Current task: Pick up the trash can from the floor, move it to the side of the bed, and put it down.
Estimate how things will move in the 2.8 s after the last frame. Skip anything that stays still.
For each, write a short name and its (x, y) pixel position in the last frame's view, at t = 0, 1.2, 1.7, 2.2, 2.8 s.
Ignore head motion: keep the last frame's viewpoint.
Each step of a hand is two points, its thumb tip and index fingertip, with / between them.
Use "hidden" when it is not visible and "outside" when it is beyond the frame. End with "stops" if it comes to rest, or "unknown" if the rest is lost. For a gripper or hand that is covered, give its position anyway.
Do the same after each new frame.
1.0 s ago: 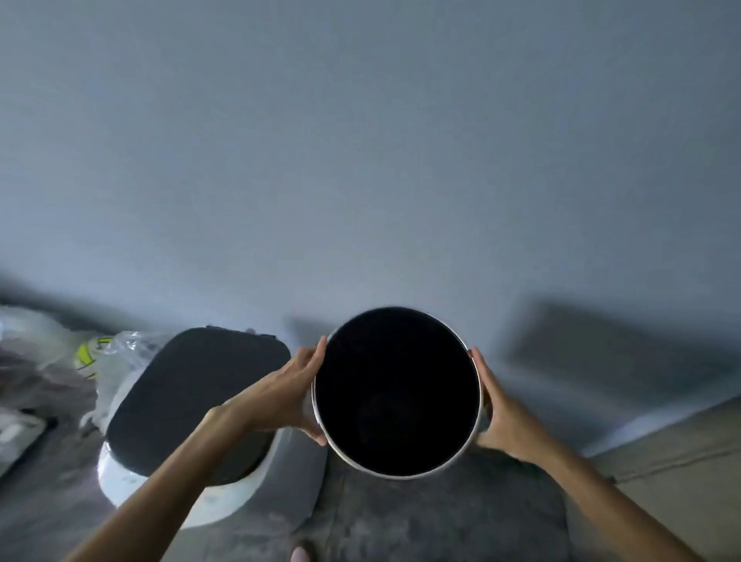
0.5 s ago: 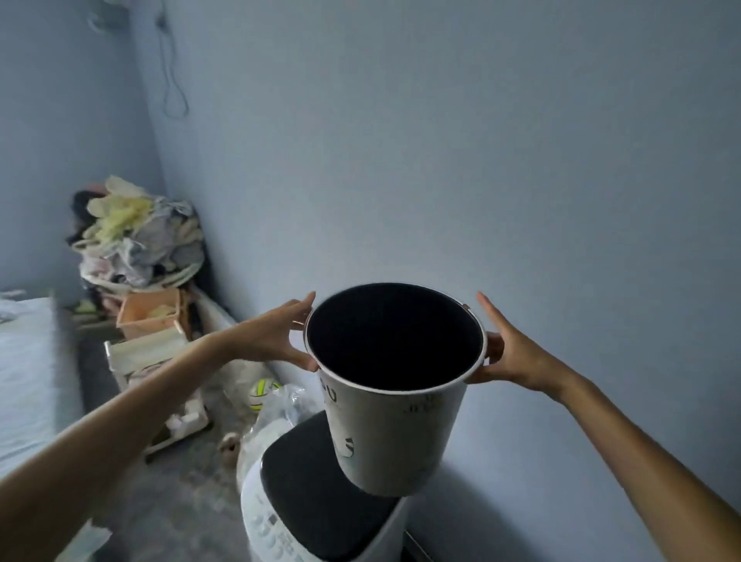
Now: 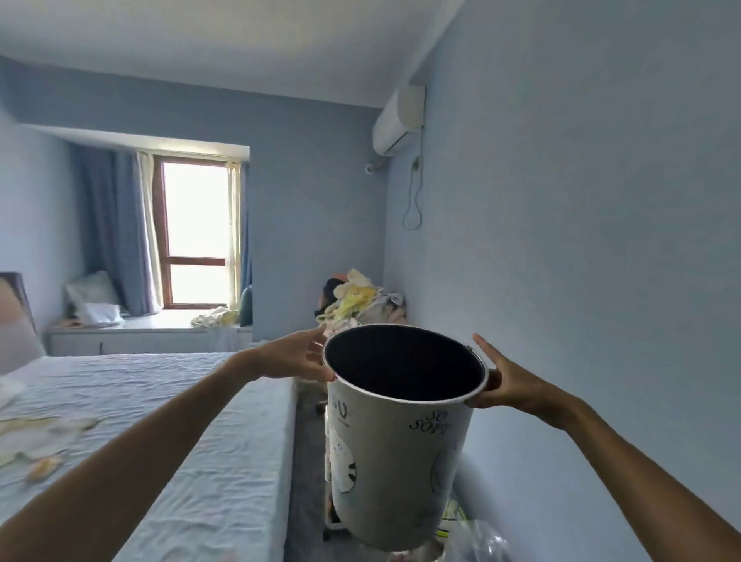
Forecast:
white trash can with black interior: (402, 429) outside outside outside outside
left hand: (336, 375)/(342, 339) outside outside outside outside
right hand: (464, 405)/(471, 336) (16, 338)/(9, 296) outside outside outside

